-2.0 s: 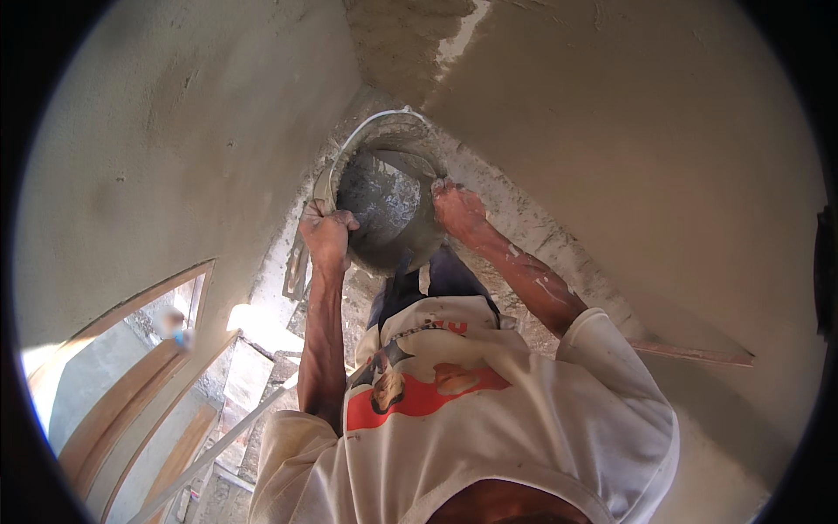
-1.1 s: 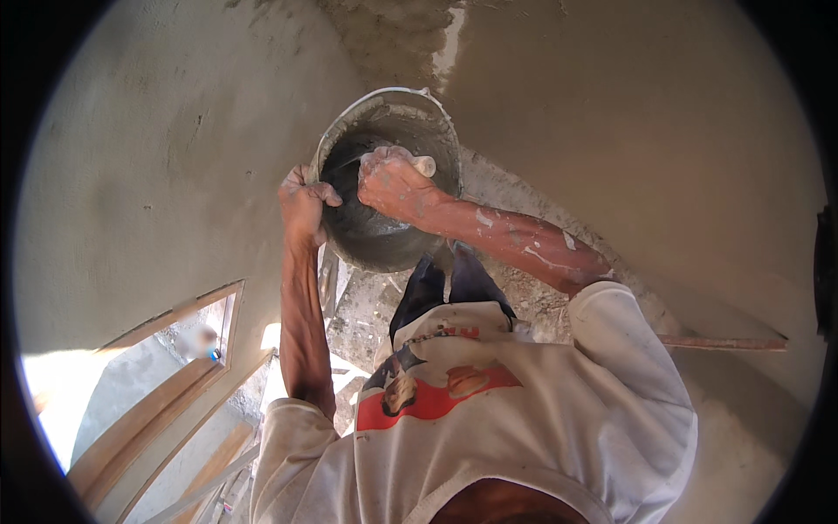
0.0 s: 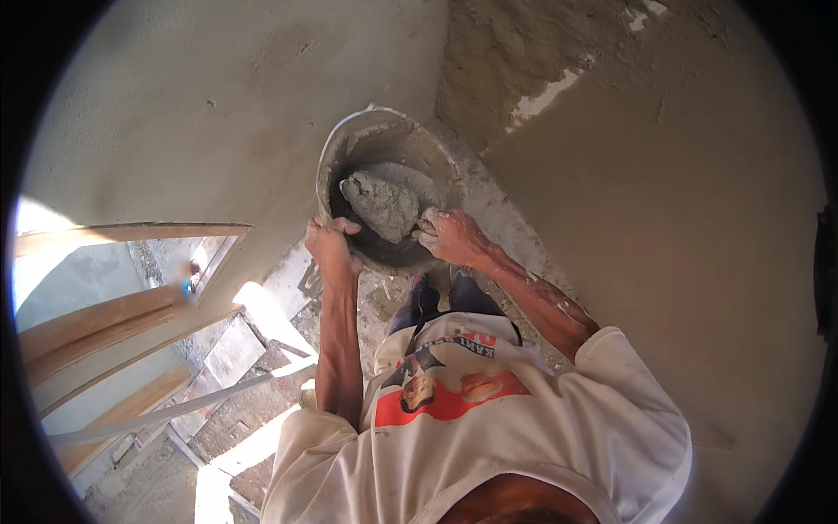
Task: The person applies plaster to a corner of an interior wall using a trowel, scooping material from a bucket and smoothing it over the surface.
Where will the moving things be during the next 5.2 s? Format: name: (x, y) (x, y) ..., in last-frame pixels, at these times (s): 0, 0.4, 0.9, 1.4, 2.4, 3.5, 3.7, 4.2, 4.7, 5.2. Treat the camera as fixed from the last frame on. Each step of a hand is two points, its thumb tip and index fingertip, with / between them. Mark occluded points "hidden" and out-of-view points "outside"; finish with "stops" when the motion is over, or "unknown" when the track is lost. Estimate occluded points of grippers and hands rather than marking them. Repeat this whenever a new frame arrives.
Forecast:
plaster-coated bucket: (390, 190) (353, 241) (364, 272) (426, 216) (430, 183) (363, 266) (392, 241) (476, 176) (427, 175) (340, 262)
wooden-handled trowel: (389, 208) (280, 104) outside (457, 195) (417, 229) (620, 107) (506, 181) (455, 212) (422, 214) (259, 72)
left hand: (352, 224)/(335, 217) (331, 264)/(329, 260) (342, 293)/(341, 291) (389, 221)/(381, 214) (391, 187)/(374, 187) (343, 285)/(344, 285) (364, 257)/(359, 254) (424, 178)/(411, 166) (378, 182)/(364, 187) (331, 283)/(328, 281)
right hand: (423, 238)/(430, 225) (383, 106)/(392, 104) (617, 27)/(609, 40) (475, 234)/(481, 233) (445, 248)/(449, 238) (629, 123)/(621, 134) (521, 221)/(526, 215) (474, 224)/(479, 219) (455, 235)/(463, 226) (378, 75)/(383, 74)

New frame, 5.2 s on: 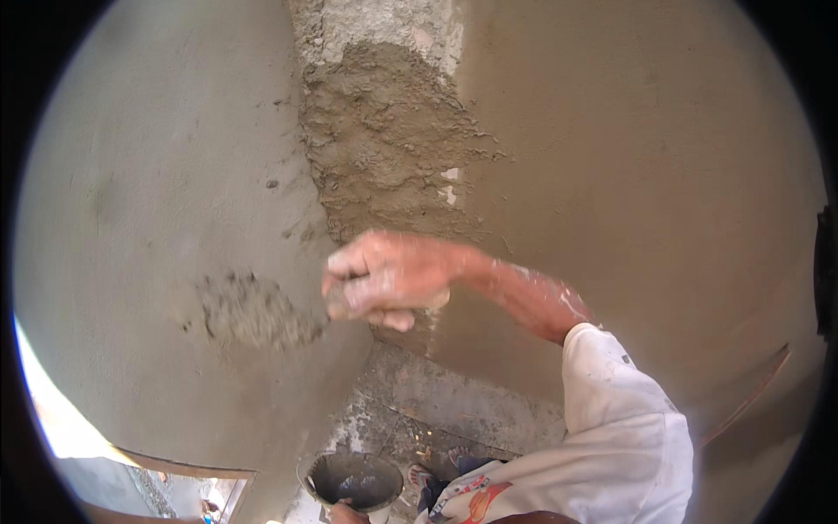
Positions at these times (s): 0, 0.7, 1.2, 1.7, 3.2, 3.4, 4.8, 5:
plaster-coated bucket: (355, 481) (391, 459) (424, 390) (422, 379) (373, 452) (399, 421) (386, 373) (370, 373)
wooden-handled trowel: (268, 316) (482, 379) (432, 395) (411, 423) (478, 362) (421, 402) (381, 413) (373, 410)
left hand: (354, 500)/(351, 500) (374, 477)/(366, 475) (391, 397)/(380, 394) (386, 386)/(371, 383) (353, 472)/(348, 471) (366, 435)/(358, 432) (359, 395)/(341, 399) (339, 391)/(329, 406)
right hand: (340, 305)/(339, 305) (505, 402)/(506, 394) (458, 407)/(458, 403) (439, 432)/(440, 424) (491, 391)/(492, 390) (456, 424)/(455, 413) (405, 427)/(402, 418) (402, 424)/(401, 414)

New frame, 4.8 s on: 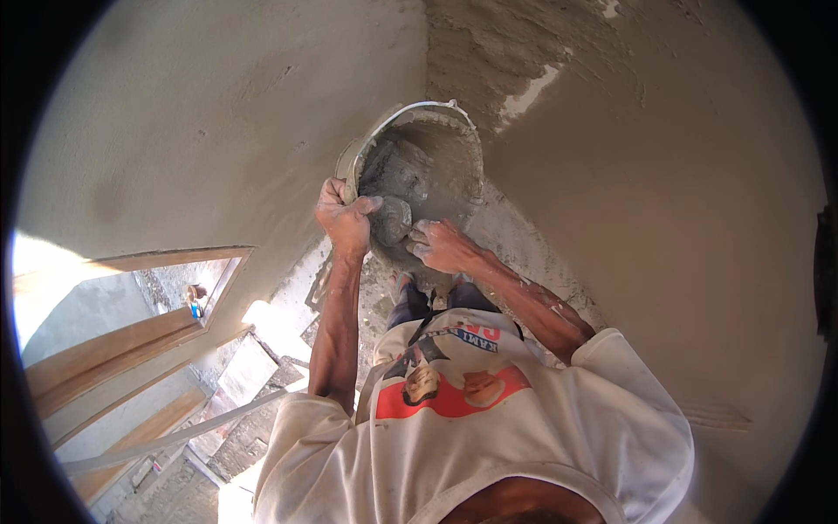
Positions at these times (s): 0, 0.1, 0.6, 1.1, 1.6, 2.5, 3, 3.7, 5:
plaster-coated bucket: (414, 181) (396, 174) (324, 250) (348, 280) (421, 205) (434, 186) (404, 173) (331, 259) (487, 163)
wooden-handled trowel: (393, 221) (384, 216) (172, 14) (585, 54) (457, 192) (431, 207) (384, 210) hidden (461, 169)
left hand: (373, 198)/(350, 198) (351, 186)/(334, 202) (316, 276)/(311, 271) (329, 300)/(328, 301) (376, 208)/(366, 206) (375, 191)/(355, 186) (353, 180)/(337, 188) (312, 279)/(315, 280) (417, 153)/(402, 147)
right hand: (412, 247)/(414, 233) (411, 244)/(414, 230) outside (605, 92)/(594, 101) (461, 242)/(464, 228) (454, 236)/(456, 226) (403, 245)/(415, 233) unknown

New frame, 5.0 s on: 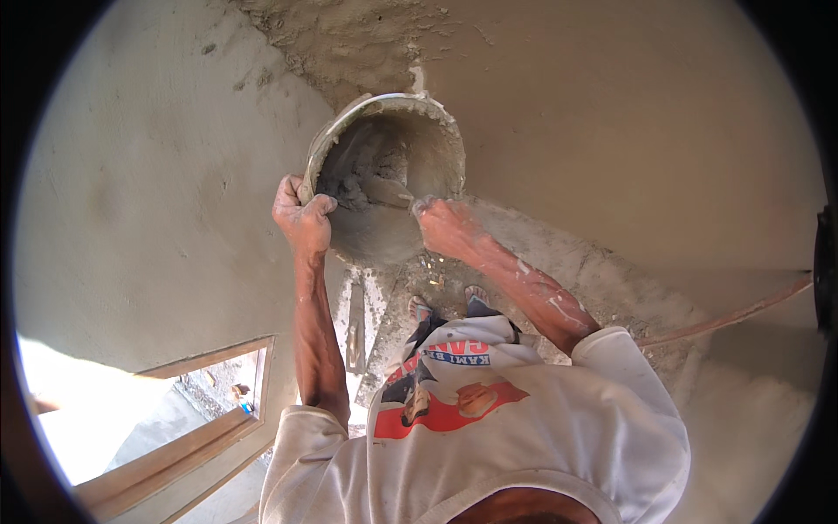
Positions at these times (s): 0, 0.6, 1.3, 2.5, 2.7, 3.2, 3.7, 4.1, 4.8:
plaster-coated bucket: (385, 177) (384, 194) (312, 289) (395, 197) (400, 160) (390, 159) (389, 161) (374, 161) (349, 165)
wooden-handled trowel: (386, 193) (377, 228) (200, 226) (428, 181) (432, 134) (363, 160) (426, 132) (424, 132) (346, 203)
left hand: (326, 199)/(311, 201) (340, 219)/(322, 219) (308, 317)/(301, 312) (348, 224)/(341, 216) (342, 176)/(337, 165) (326, 160)/(316, 150) (334, 177)/(321, 174) (332, 197)/(319, 195) (310, 192)/(300, 207)
right hand: (431, 224)/(427, 211) (405, 258)/(407, 242) (259, 213)/(271, 188) (448, 228)/(449, 215) (449, 182)/(449, 174) (410, 183)/(411, 174) (432, 182)/(434, 182) (432, 187)/(435, 178) (367, 234)/(378, 220)

